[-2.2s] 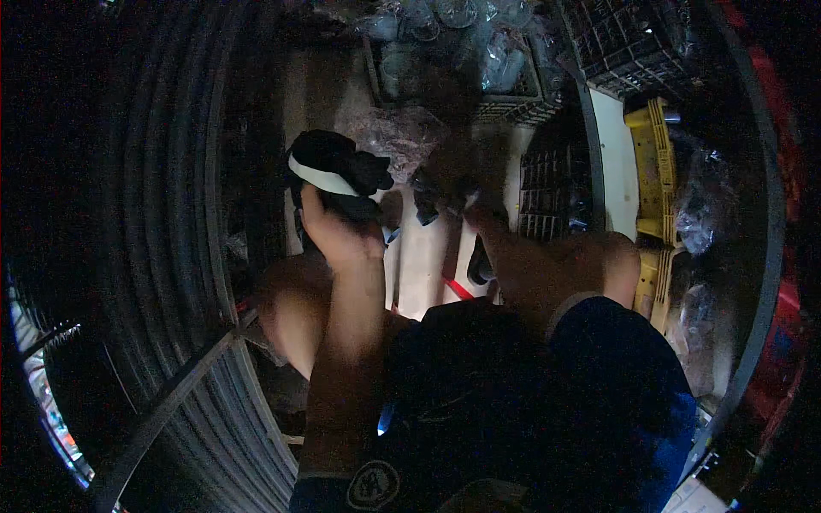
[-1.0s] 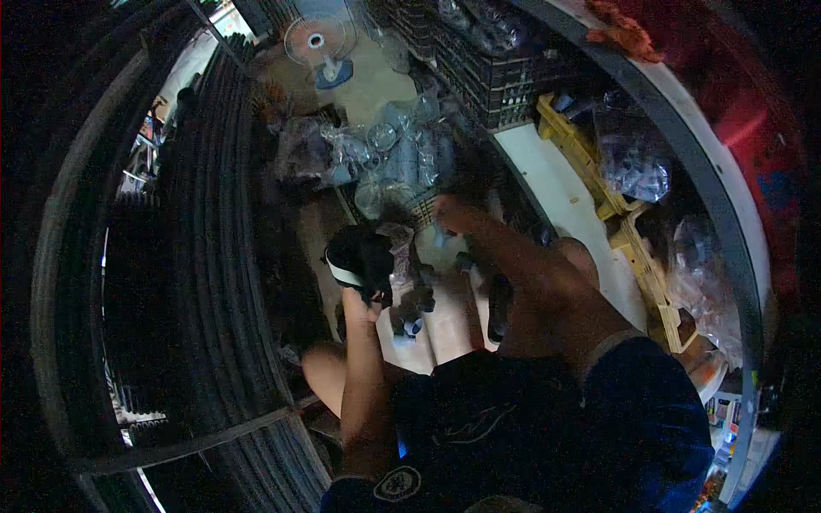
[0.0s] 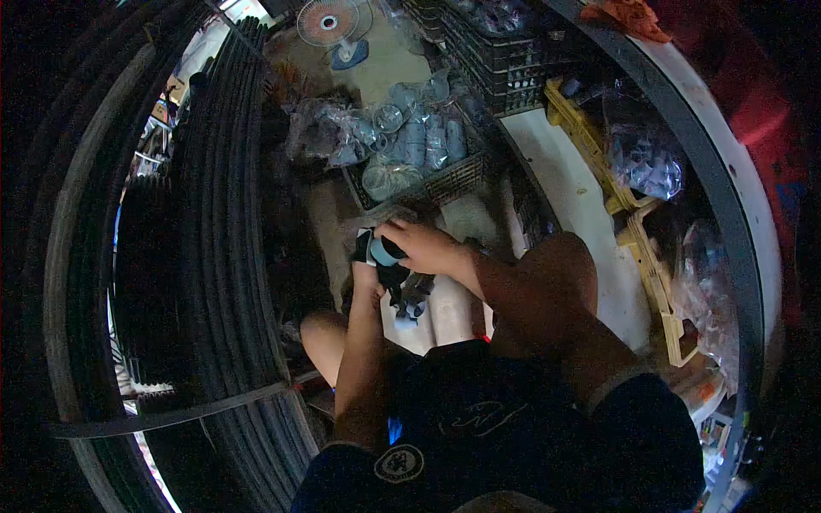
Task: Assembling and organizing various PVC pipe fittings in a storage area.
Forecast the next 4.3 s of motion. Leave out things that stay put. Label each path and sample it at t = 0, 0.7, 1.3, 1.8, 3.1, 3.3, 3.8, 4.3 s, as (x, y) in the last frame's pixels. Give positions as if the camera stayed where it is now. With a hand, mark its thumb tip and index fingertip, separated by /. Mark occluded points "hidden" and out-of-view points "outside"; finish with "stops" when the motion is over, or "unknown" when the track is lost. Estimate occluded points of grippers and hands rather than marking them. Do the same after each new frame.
black cloth with white band: (382, 267) (376, 274) (380, 255) (390, 251) (378, 252) (366, 237) (305, 263) (280, 282)
gray PVC reducer fitting: (385, 250) (378, 263) (395, 248) (394, 218) (399, 251) (396, 240) (437, 201) hidden
left hand: (368, 235)/(381, 231) (373, 249)/(381, 249) (378, 249)/(380, 244) (366, 236)/(380, 232) (390, 245)/(386, 235) (388, 236)/(381, 231) (273, 263)/(286, 260) (261, 299)/(264, 289)
right hand: (401, 258)/(380, 234) (400, 274)/(378, 254) (401, 261)/(392, 236) (405, 219)/(409, 198) (397, 235)/(403, 246) (400, 225)/(406, 231) (442, 198)/(444, 190) (402, 216)/(401, 200)

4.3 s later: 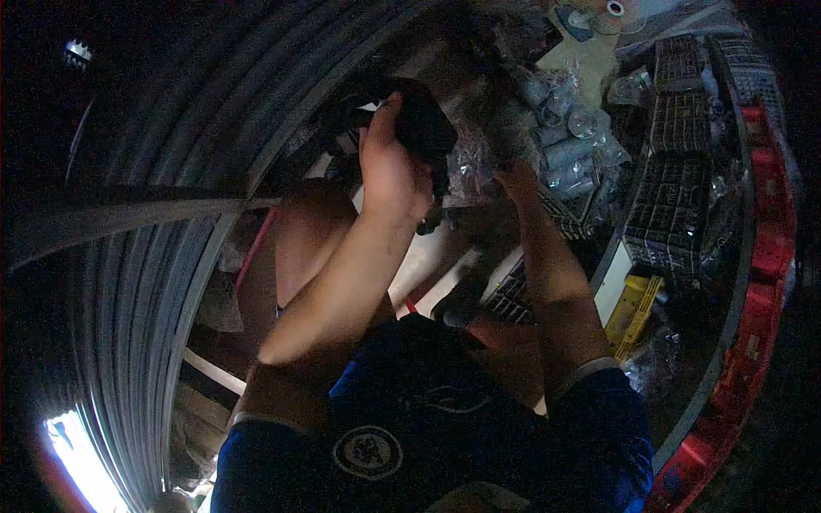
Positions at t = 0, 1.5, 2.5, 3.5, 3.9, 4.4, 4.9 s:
black cloth with white band: (421, 126) (426, 137) (482, 227) (423, 197) (479, 236) (485, 238) (502, 213)
gray PVC reducer fitting: hidden (430, 221) (541, 252) (512, 251) (515, 246) (508, 249) (524, 246)
left hand: (370, 106)/(379, 95) (395, 122)/(417, 112) (482, 225)/(489, 221) (404, 202)/(398, 194) (503, 215)/(499, 211) (502, 218)/(502, 211) (508, 211)/(514, 210)
right hand: (474, 169)/(487, 158) (398, 233)/(402, 219) (546, 261)/(555, 246) (495, 267)/(525, 238) (499, 260)/(529, 237) (518, 244)/(504, 236) (508, 257)/(539, 237)

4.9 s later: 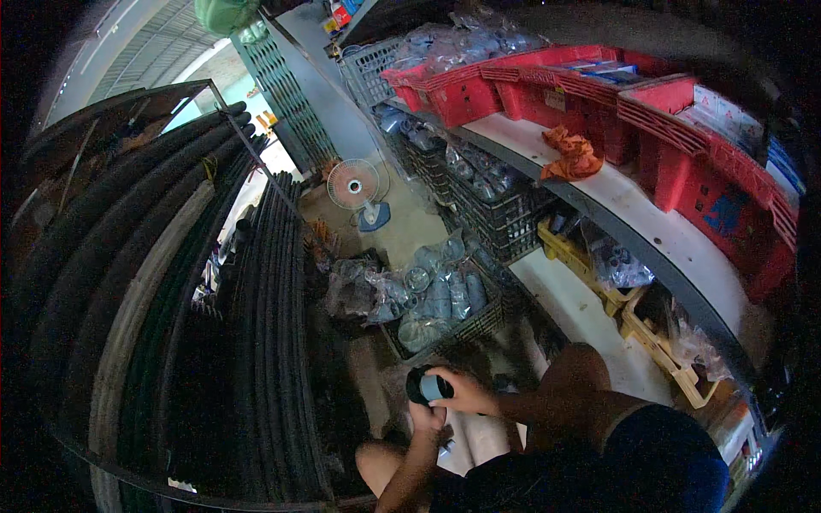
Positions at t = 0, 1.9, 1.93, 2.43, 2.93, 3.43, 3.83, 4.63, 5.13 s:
black cloth with white band: (419, 386) (425, 393) (424, 393) (436, 370) (442, 385) (438, 387) (427, 389) (425, 386) (437, 385)
gray PVC reducer fitting: (432, 387) (436, 395) (437, 395) (453, 359) (459, 373) (453, 374) (437, 380) (443, 375) (444, 372)
left hand: (417, 383)/(426, 375) (407, 379)/(420, 368) (408, 381)/(422, 370) (444, 385)/(438, 382) (444, 388)/(444, 388) (439, 379)/(434, 382) (430, 375)/(430, 375) (432, 373)/(431, 378) (440, 390)/(432, 393)
right hand: (436, 400)/(430, 375) (442, 400)/(431, 379) (445, 405)/(431, 383) (457, 375)/(451, 350) (457, 369)/(455, 370) (452, 364)/(454, 368) (445, 379)/(443, 368) (450, 376)/(447, 368) (445, 372)/(443, 372)

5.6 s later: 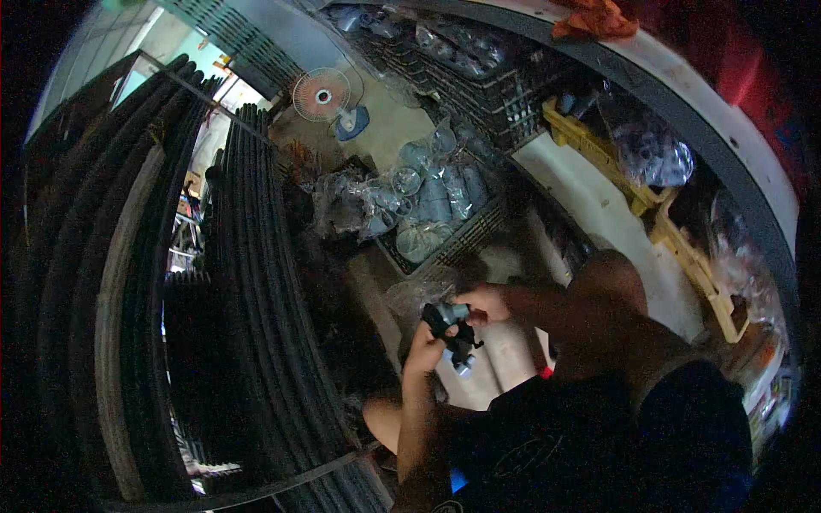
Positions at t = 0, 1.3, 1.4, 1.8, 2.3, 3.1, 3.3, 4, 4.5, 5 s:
black cloth with white band: (450, 333) (434, 322) (435, 321) (441, 321) (438, 330) (461, 315) (467, 314) (428, 358) (441, 352) (450, 332)
gray PVC reducer fitting: (453, 313) (448, 314) (437, 308) (452, 310) (441, 314) (456, 299) (448, 297) (442, 270) hidden hidden
gray PVC reducer fitting: hidden (518, 285) (518, 285) (518, 285) (518, 285) hidden hidden hidden hidden (463, 296)
left hand: (449, 331)/(446, 319) (423, 316)/(425, 322) (420, 315)/(423, 324) (441, 314)/(440, 311) (409, 308)/(421, 314) (451, 290)/(454, 286) (443, 301)/(438, 291) (444, 324)/(444, 316) (462, 320)/(468, 317) (442, 328)/(453, 326)
right hand: (447, 306)/(452, 317) (440, 309)/(447, 317) (439, 310)/(445, 309) (443, 298)/(453, 320) (441, 324)/(438, 310) (458, 312)/(440, 277) (457, 313)/(438, 285) (437, 265)/(441, 266) (497, 281)/(497, 276) (480, 271)/(479, 277)

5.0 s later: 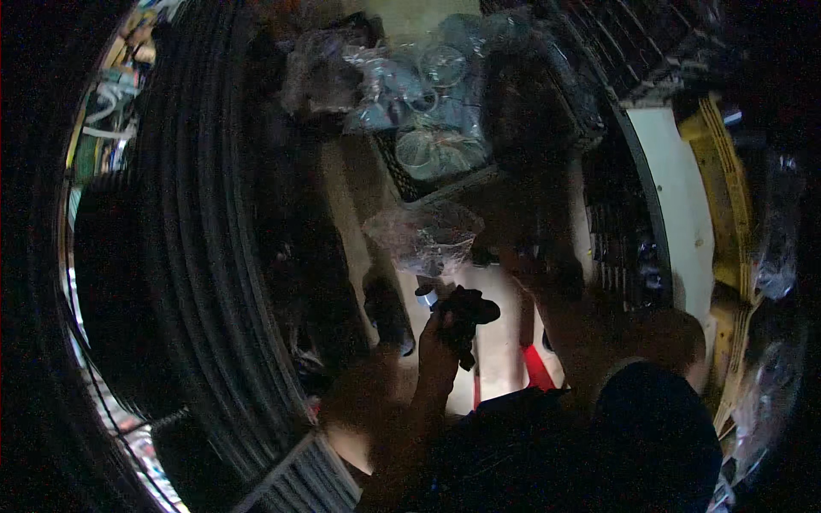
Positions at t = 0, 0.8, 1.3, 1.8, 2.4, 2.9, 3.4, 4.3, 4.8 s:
black cloth with white band: (464, 318) (459, 275) (517, 335) (457, 319) (452, 319) (444, 309) (439, 306) (445, 310) (466, 297)
gray PVC reducer fitting: (485, 256) (515, 227) (535, 334) (499, 399) (497, 352) (495, 380) (490, 360) (518, 359) (509, 322)
left hand: (457, 312)/(469, 307) (447, 274)/(459, 257) (496, 308)/(500, 297) (453, 296)/(457, 279) (438, 301)/(467, 283) (421, 280)/(454, 275) (400, 300)/(446, 276) (440, 292)/(443, 286) (468, 308)/(459, 280)
right hand: (513, 226)/(506, 229) (524, 212)/(513, 214) (529, 290)/(526, 274) (484, 360)/(475, 321) (471, 336)/(477, 292) (475, 356)/(478, 313) (473, 343)/(470, 291) (486, 328)/(482, 307) (492, 288)/(498, 279)

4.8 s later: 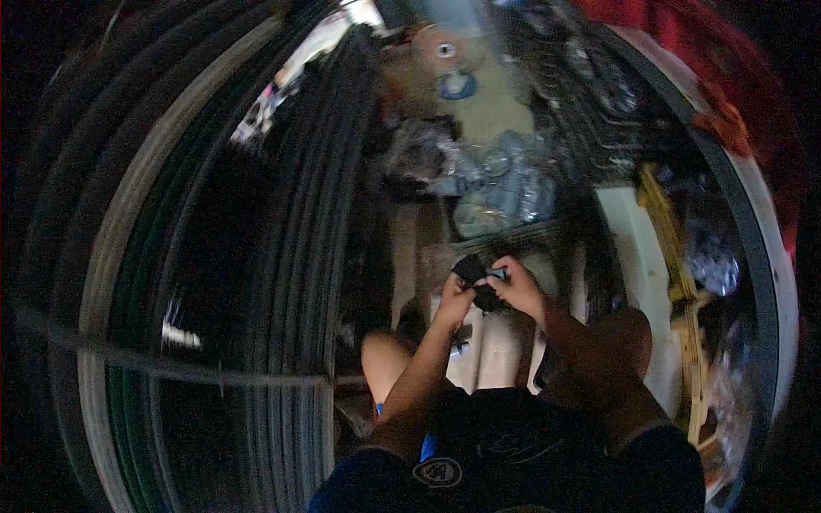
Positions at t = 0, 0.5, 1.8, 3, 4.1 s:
black cloth with white band: (476, 280) (468, 304) (474, 304) (496, 274) (491, 295)
gray PVC reducer fitting: (496, 274) (484, 297) (494, 290) hidden (518, 280)
left hand: (476, 287)/(474, 269) (469, 272)/(470, 269) (472, 274)/(470, 272) (491, 275)/(486, 251) (483, 297)/(483, 263)
right hand: (492, 273)/(496, 270) (488, 290)/(491, 287) (490, 284)/(493, 289) (525, 273)/(518, 257) (505, 284)/(504, 274)

